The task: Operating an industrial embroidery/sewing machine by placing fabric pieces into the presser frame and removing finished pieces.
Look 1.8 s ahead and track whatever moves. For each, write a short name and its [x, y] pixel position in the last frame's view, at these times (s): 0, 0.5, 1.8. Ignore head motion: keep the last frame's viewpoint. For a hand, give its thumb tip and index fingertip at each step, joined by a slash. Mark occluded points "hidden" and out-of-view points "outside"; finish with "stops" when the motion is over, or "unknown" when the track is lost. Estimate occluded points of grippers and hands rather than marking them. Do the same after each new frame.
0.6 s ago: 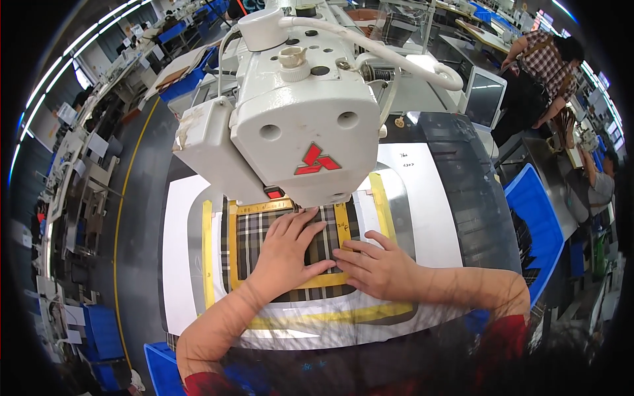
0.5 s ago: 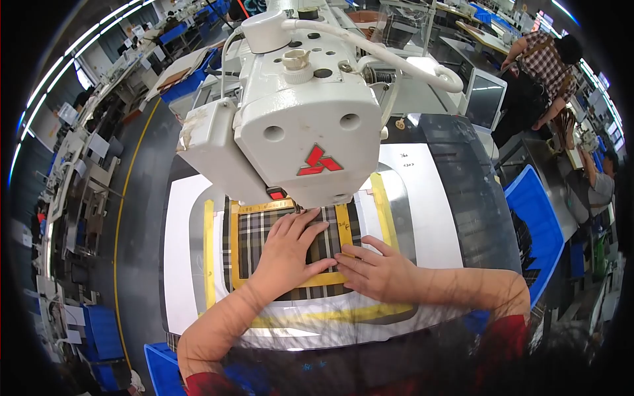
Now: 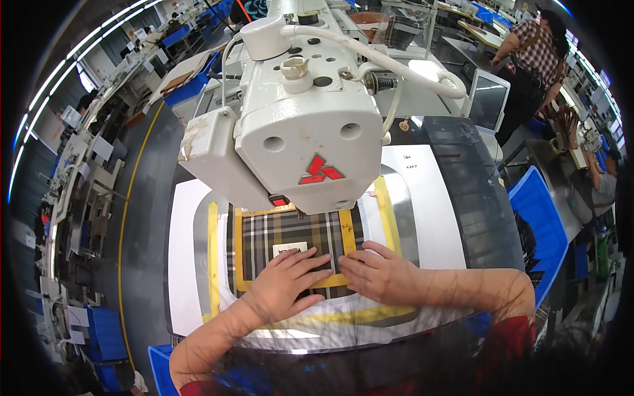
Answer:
yellow-framed sewing template with plaid fabric: [294, 247] [292, 241] [288, 211]
left hand: [321, 296]/[327, 269] [325, 293]/[329, 264] [322, 260]/[316, 224]
right hand: [356, 287]/[348, 271] [356, 276]/[349, 263] [353, 216]/[348, 211]

